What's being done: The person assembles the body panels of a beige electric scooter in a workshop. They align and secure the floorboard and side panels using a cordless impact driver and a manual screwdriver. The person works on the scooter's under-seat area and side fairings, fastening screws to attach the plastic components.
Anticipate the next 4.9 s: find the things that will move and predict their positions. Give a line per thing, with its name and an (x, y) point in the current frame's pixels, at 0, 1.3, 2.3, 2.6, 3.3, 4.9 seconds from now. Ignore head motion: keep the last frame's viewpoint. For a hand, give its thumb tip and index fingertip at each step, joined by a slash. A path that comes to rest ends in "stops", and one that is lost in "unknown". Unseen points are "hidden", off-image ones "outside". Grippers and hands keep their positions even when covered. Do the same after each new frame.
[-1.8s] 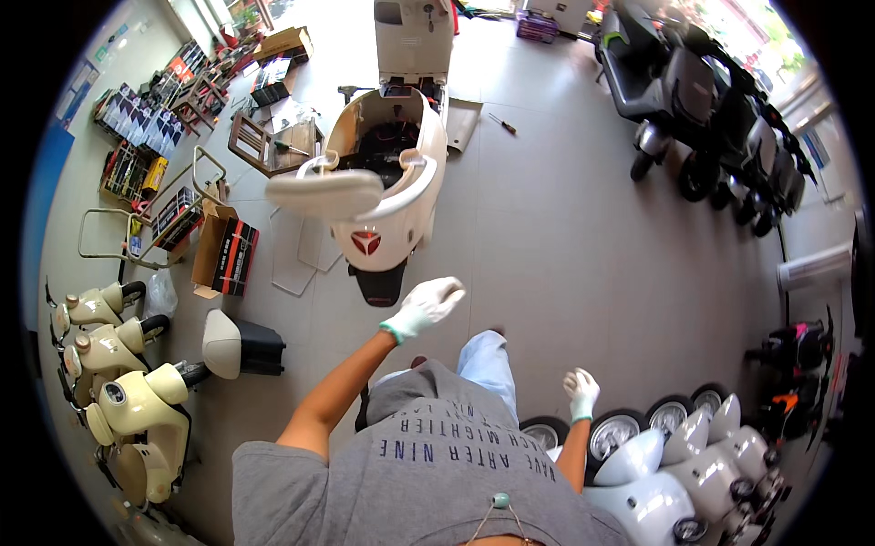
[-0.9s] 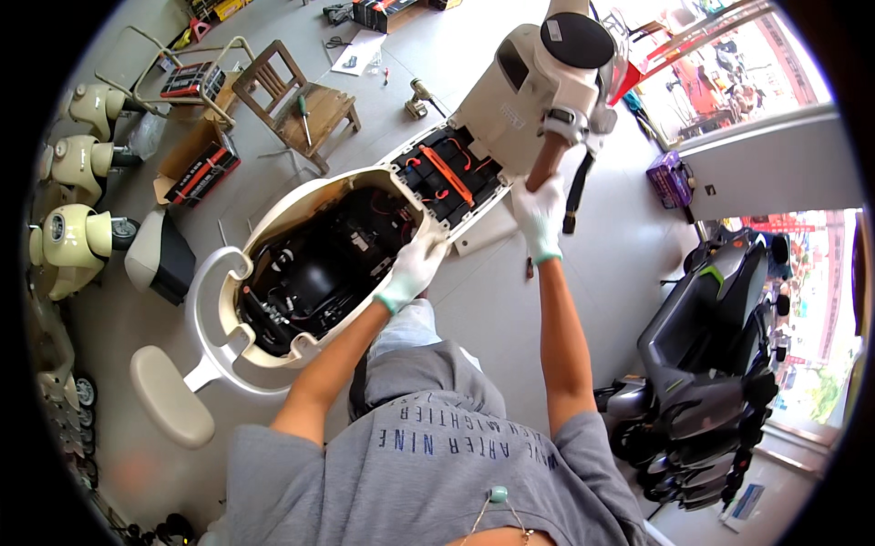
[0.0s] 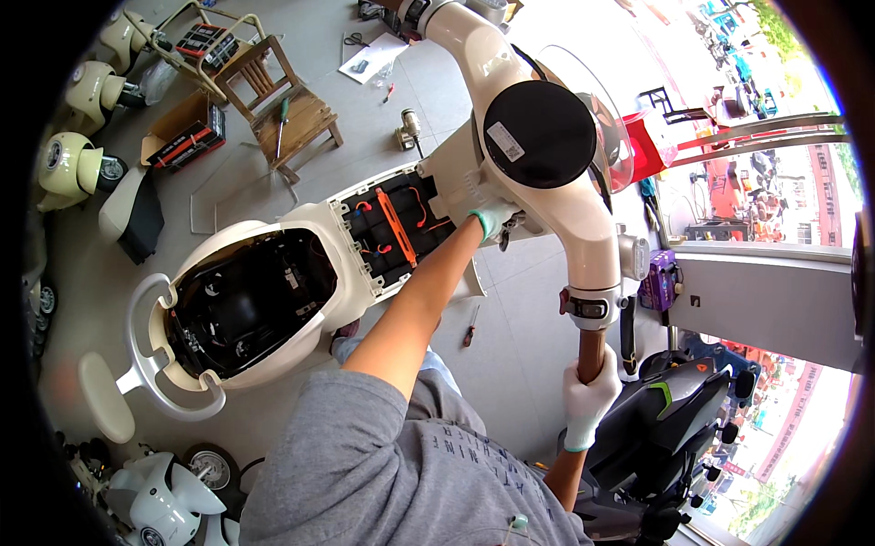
ignition key with black fob: (509, 227) hidden hidden (509, 214) (509, 214) (535, 203)
left hand: (522, 208)/(524, 216) (360, 268)/(357, 269) (314, 331)/(302, 323) (290, 318)/(287, 330) (284, 315)/(283, 331) (310, 332)/(293, 328)
right hand: (580, 363)/(594, 344) (590, 359)/(602, 336) (590, 346)/(606, 324) (587, 345)/(600, 325) (583, 354)/(597, 337) (545, 202)/(532, 192)

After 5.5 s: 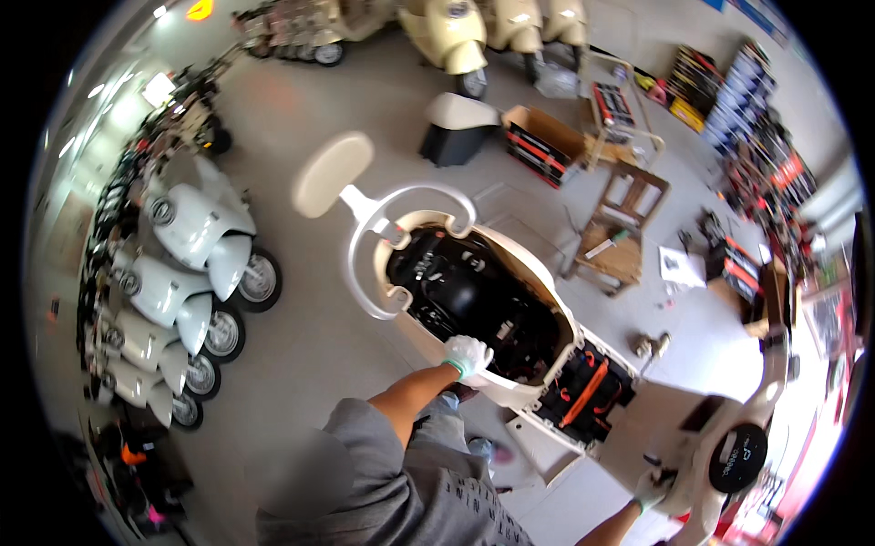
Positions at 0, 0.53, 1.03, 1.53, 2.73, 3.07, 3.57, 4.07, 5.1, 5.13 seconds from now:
beige plastic floorboard panel: (543, 449) (543, 449) (543, 449) (543, 449) (543, 449) (543, 449) (535, 455) (529, 461) (505, 515) (503, 516)
left hand: (487, 352)/(474, 354) (484, 347)/(468, 350) (488, 349)/(472, 351) (490, 353)/(476, 356) (496, 357)/(494, 353) (478, 437)/(480, 438) (468, 447)/(467, 450) (487, 429)/(481, 425) (476, 483)/(458, 487) (475, 482)/(457, 483)
right hand: (670, 473)/(674, 467) (703, 405)/(704, 404) (760, 326)/(777, 327) (774, 334)/(798, 331) (724, 376)/(734, 370) (547, 487)/(552, 491) (558, 467)/(562, 475) (526, 484)/(522, 485) (484, 540)/(479, 540) (483, 544)/(478, 543)

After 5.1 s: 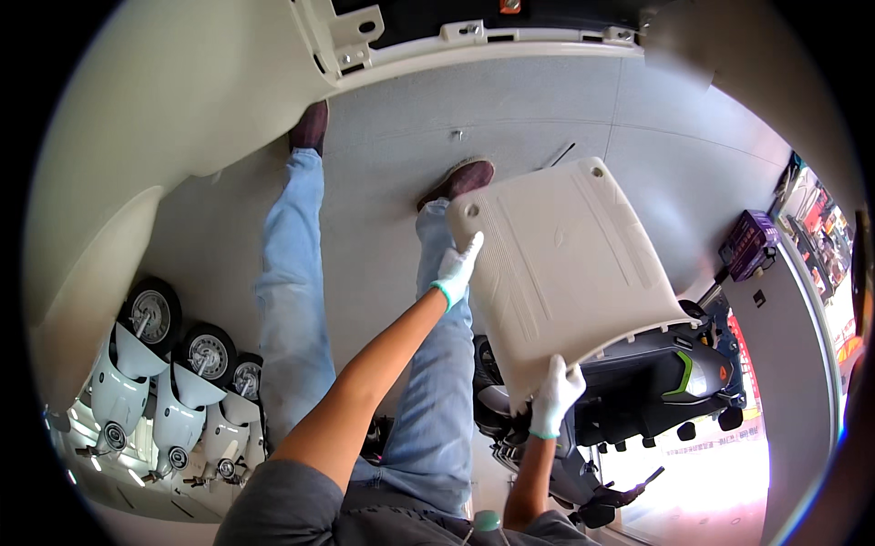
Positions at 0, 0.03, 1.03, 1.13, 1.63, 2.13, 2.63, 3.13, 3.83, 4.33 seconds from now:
beige plastic floorboard panel: (563, 266) (562, 273) hidden hidden hidden outside outside outside outside outside
left hand: (474, 232)/(462, 247) (471, 233)/(453, 245) outside unknown
right hand: (559, 359)/(551, 362) (562, 368)/(555, 368) (558, 427)/(491, 374) (564, 398)/(484, 343) (575, 136)/(484, 106) (548, 72)/(482, 53) (537, 75)/(483, 63) (525, 75)/(470, 62) (537, 69)/(471, 62) (553, 81)/(494, 70)

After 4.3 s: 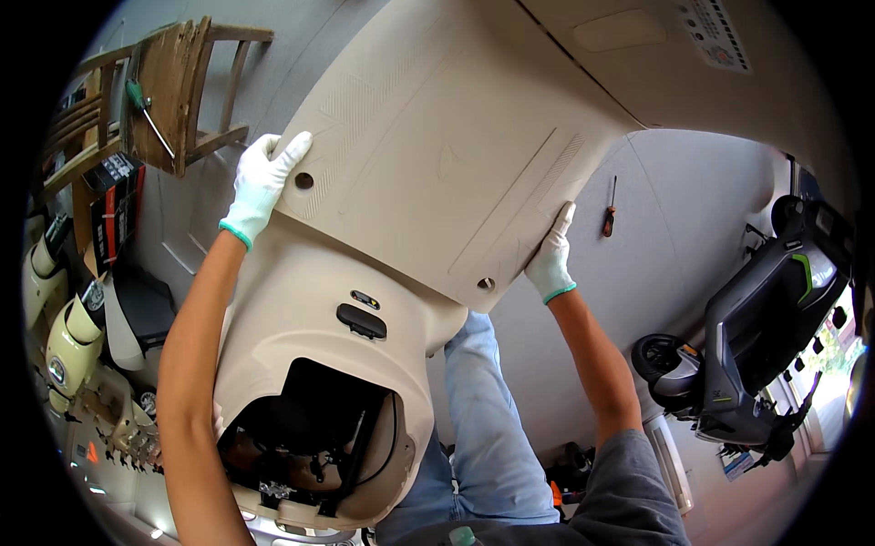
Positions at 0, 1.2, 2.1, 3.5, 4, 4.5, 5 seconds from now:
beige plastic floorboard panel: (444, 150) (456, 149) (449, 150) (445, 155) (450, 155) (443, 167) (431, 175)
left hand: (308, 140)/(298, 151) (257, 272)/(259, 264) (310, 212)/(315, 232) (310, 225)/(312, 243) (306, 211)/(308, 231) (279, 228)/(283, 243) (273, 232)/(274, 242)
right hand: (571, 205)/(536, 204) (446, 32)/(475, 39) (404, 276)/(404, 272) outside outside (549, 252)/(572, 230) (583, 170)/(596, 155)

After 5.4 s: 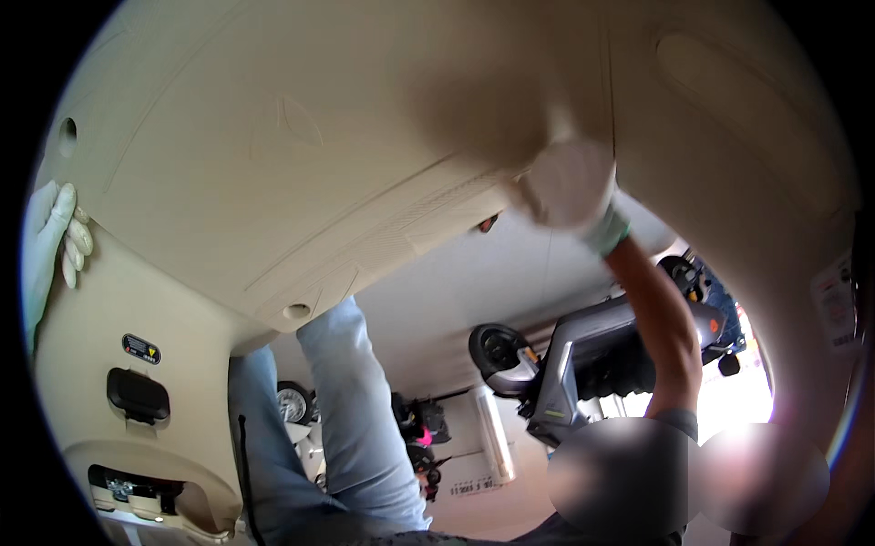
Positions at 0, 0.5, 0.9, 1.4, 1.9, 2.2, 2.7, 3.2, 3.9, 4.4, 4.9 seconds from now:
beige plastic floorboard panel: (301, 116) (328, 121) (338, 194) (338, 194) (321, 244) (334, 287) (356, 254) (360, 225) (344, 261) (312, 231) (261, 271)
left hand: (71, 199)/(69, 213) (93, 176)/(92, 216) (126, 504)/(120, 470) (291, 344)/(270, 335) (271, 318)/(256, 322) (274, 311)/(259, 321) (282, 318)/(261, 331) (239, 307)/(263, 280) (238, 333)/(264, 292) (322, 290)/(306, 308) (291, 254)/(298, 254)
right hand: (507, 176)/(544, 177) (547, 235)/(571, 262) (591, 293)/(604, 309) (554, 95)/(618, 116) (548, 225)/(568, 201) (529, 267)/(541, 237) (589, 223)/(614, 192) (208, 282)/(188, 277) (208, 306)/(207, 268) (210, 262)/(202, 253) (237, 247)/(227, 273)

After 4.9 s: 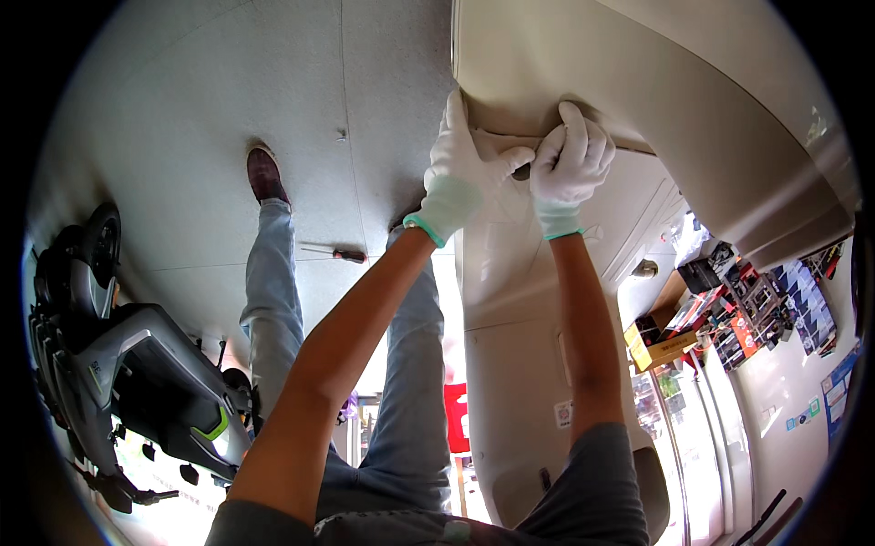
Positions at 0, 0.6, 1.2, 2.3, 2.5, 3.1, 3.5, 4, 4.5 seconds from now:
beige plastic floorboard panel: (595, 225) (582, 239) (564, 221) (522, 265) (517, 272) (515, 266) (534, 239) (543, 252) (582, 237)
left hand: (529, 161)/(460, 97) (487, 136)/(489, 128) (390, 199)/(391, 189) (505, 107)/(489, 111) (511, 125)/(508, 113) (478, 281)/(465, 263) (475, 278)/(461, 258) (466, 266)/(441, 236) (477, 184)/(456, 133)
right hand: (561, 126)/(562, 104) (557, 121)/(561, 112) (415, 112)/(441, 131) (520, 123)/(535, 149) (525, 134)/(544, 162) (515, 126)/(533, 129) unknown

